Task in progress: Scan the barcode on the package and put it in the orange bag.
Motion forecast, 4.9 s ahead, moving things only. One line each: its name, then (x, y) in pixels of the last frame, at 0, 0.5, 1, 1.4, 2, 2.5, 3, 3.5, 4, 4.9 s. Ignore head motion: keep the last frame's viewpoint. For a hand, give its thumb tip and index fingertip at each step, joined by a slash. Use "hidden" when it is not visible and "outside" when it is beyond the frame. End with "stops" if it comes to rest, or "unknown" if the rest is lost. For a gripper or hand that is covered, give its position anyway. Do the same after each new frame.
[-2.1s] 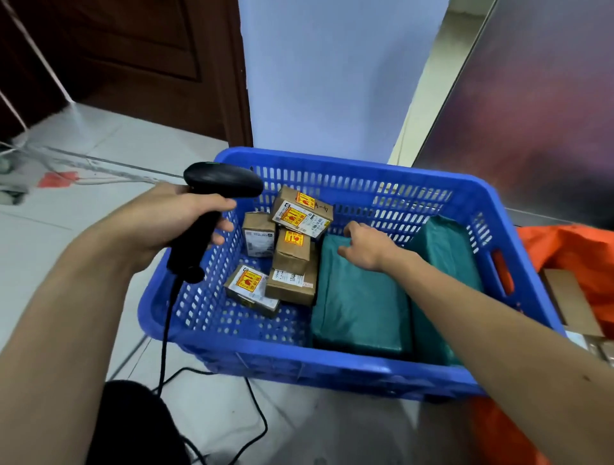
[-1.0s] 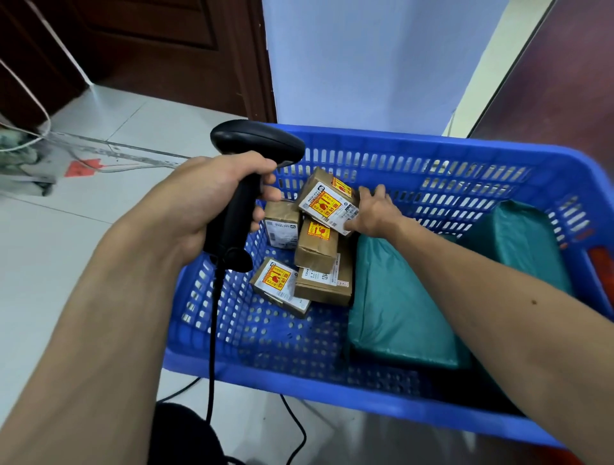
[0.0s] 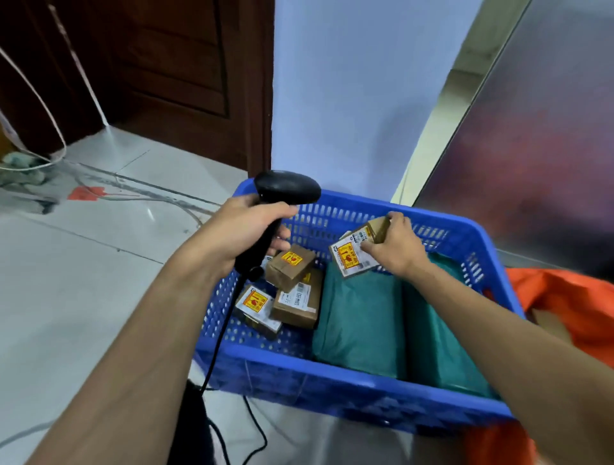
black corded barcode scanner: (279, 201) (304, 254) (366, 332) (373, 322) (385, 332) (365, 323) (359, 319) (382, 323) (387, 330) (388, 333)
small cardboard box with shipping label and yellow stickers: (359, 248) (479, 304) (525, 419) (515, 428) (531, 455) (511, 412) (507, 401) (554, 351) (569, 352) (568, 358)
left hand: (295, 208)/(290, 211) (334, 281)/(331, 283) (387, 361)/(391, 358) (400, 347)/(403, 348) (430, 350)/(410, 340) (426, 339)/(414, 329) (406, 325)/(408, 321) (417, 343)/(412, 341) (419, 353)/(413, 364) (421, 356)/(410, 355)
right hand: (361, 242)/(388, 217) (482, 236)/(483, 220) (498, 311)/(491, 301) (482, 314)/(479, 301) (501, 315)/(485, 310) (457, 347)/(428, 331) (427, 375)/(424, 342) (474, 337)/(510, 323) (484, 337)/(521, 325) (481, 338)/(526, 328)

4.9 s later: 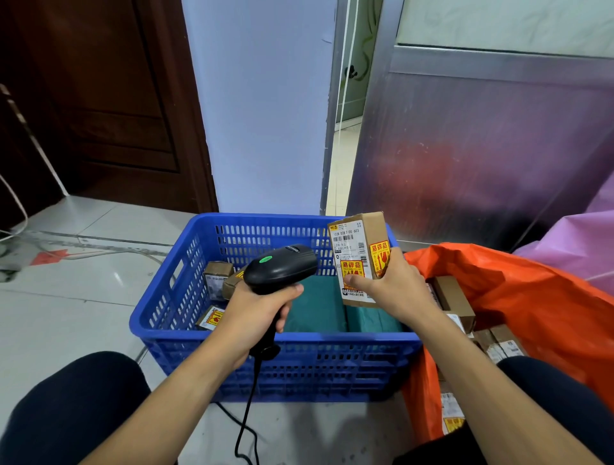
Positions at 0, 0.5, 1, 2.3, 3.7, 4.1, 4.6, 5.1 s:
black corded barcode scanner: (278, 278) (273, 273) (306, 268) (421, 320) (418, 320) (375, 289) (307, 264) (212, 235)
small cardboard box with shipping label and yellow stickers: (361, 259) (365, 261) (433, 270) (524, 380) (476, 425) (457, 415) stops
left hand: (300, 287)/(296, 291) (297, 278)/(294, 286) (330, 274)/(325, 280) (436, 338)/(433, 343) (433, 343)/(430, 345) (391, 305)/(389, 311) (325, 278)/(323, 283) (229, 247)/(226, 251)
right hand: (346, 275)/(375, 265) (351, 278)/(378, 268) (415, 283)/(448, 280) (544, 372)/(548, 387) (500, 418)/(503, 431) (469, 313)/(486, 328) (377, 257)/(383, 270) (299, 261)/(305, 272)

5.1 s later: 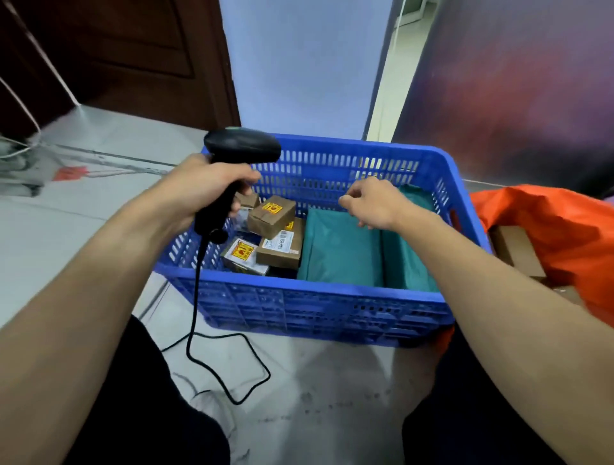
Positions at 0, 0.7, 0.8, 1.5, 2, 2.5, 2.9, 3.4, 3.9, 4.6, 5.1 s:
black corded barcode scanner: (236, 158) (203, 157) (200, 157) (207, 153) (201, 137) (241, 158) (273, 215) (284, 212) (297, 219) (317, 230) (323, 236)
small cardboard box with shipping label and yellow stickers: (272, 216) (272, 216) (271, 213) (293, 208) (301, 203) (350, 161) (381, 204) (399, 178) (369, 207) (412, 211) (419, 207)
left hand: (258, 176)/(255, 181) (222, 172)/(214, 178) (219, 172)/(211, 179) (222, 167)/(214, 175) (218, 151)/(216, 156) (266, 169)/(265, 173) (313, 219)/(307, 227) (321, 215)/(317, 232) (330, 229)/(330, 228) (345, 248)/(346, 251) (357, 250)/(353, 246)
right hand: (344, 199)/(350, 213) (281, 229)/(275, 214) (273, 230)/(258, 211) (281, 223)/(289, 215) (316, 208)/(320, 188) (408, 166)/(364, 117) (439, 218)/(414, 162) (434, 195)/(434, 196) (400, 229)/(396, 225) (397, 235)/(429, 212) (407, 226)/(451, 215)

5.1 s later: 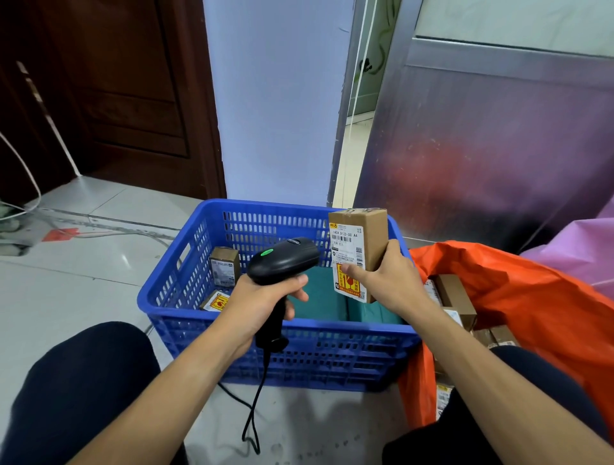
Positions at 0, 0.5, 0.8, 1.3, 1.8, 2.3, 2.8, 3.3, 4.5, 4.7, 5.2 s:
black corded barcode scanner: (281, 269) (281, 272) (277, 271) (289, 274) (332, 278) (380, 297) (419, 338) (442, 339) (367, 278) (308, 251) (203, 242)
small cardboard box with shipping label and yellow stickers: (358, 253) (361, 251) (361, 251) (373, 251) (437, 274) (524, 306) (559, 349) (521, 378) (497, 384) (497, 384) hidden
left hand: (305, 279)/(303, 277) (305, 282)/(302, 287) (302, 281)/(298, 288) (313, 284)/(310, 287) (351, 294)/(348, 296) (402, 308)/(395, 312) (438, 360)/(432, 363) (481, 359)/(454, 361) (382, 294)/(388, 292) (324, 264)/(330, 263) (223, 253)/(227, 254)
right hand: (343, 264)/(375, 257) (346, 262)/(380, 254) (346, 261)/(381, 254) (358, 259)/(392, 255) (414, 278)/(449, 281) (505, 319)/(537, 316) (545, 351)/(560, 366) (532, 365)/(541, 391) (446, 304)/(449, 299) (403, 288)/(408, 286) (310, 259)/(315, 260)

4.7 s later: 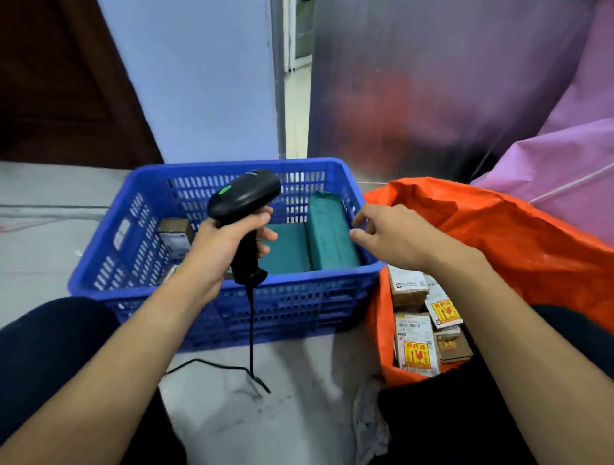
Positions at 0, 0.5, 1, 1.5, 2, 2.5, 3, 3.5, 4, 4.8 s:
black corded barcode scanner: (244, 205) (120, 211) (116, 196) (133, 188) (156, 196) (160, 196) (162, 196) (167, 191) (159, 166) (253, 184)
flat cardboard box labeled 12V4A-5525: (176, 275) (176, 275) (176, 275) (176, 275) (176, 275) (181, 213) (180, 202) (180, 209) (198, 168) (256, 170)
left hand: (264, 217)/(271, 215) (147, 220)/(153, 221) (140, 206)/(141, 211) (152, 194)/(154, 205) (170, 202)/(170, 215) (174, 203)/(174, 216) (176, 204)/(175, 216) (179, 198)/(181, 208) (189, 188)/(177, 192) (271, 215)/(235, 178)
right hand: (350, 231)/(357, 228) (253, 215)/(261, 216) (230, 243)/(232, 223) (225, 253)/(211, 237) (208, 281)/(183, 274) (208, 281)/(193, 277) (201, 265)/(195, 257) (217, 236)/(233, 220) (249, 169)/(252, 173) (305, 166)/(299, 182)

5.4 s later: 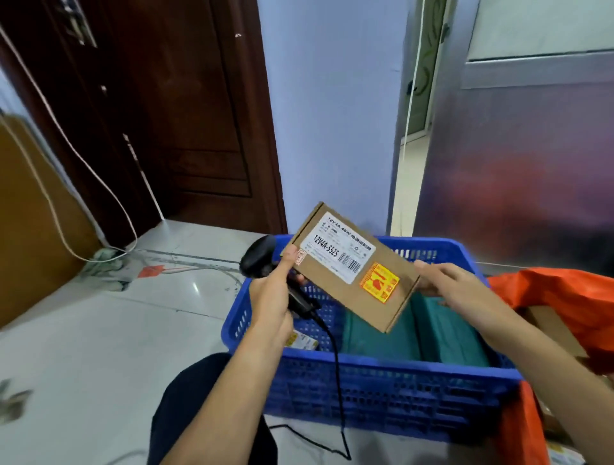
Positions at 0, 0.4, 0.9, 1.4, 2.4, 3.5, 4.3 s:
black corded barcode scanner: (269, 267) (286, 279) (303, 277) (327, 289) (345, 299) (374, 301) (494, 328)
flat cardboard box labeled 12V4A-5525: (353, 267) (375, 269) (418, 257) (450, 254) (444, 257) (513, 288) outside
left hand: (296, 249)/(295, 260) (311, 266)/(316, 273) (323, 270)/(329, 282) (360, 304)/(345, 316) (375, 318)/(357, 328) (400, 310)/(400, 313) (537, 349)/(518, 342)
right hand: (412, 258)/(412, 273) (402, 265)/(394, 271) (445, 248)/(452, 247) (478, 243)/(487, 236) (473, 247)/(481, 238) (562, 283)/(550, 285) outside

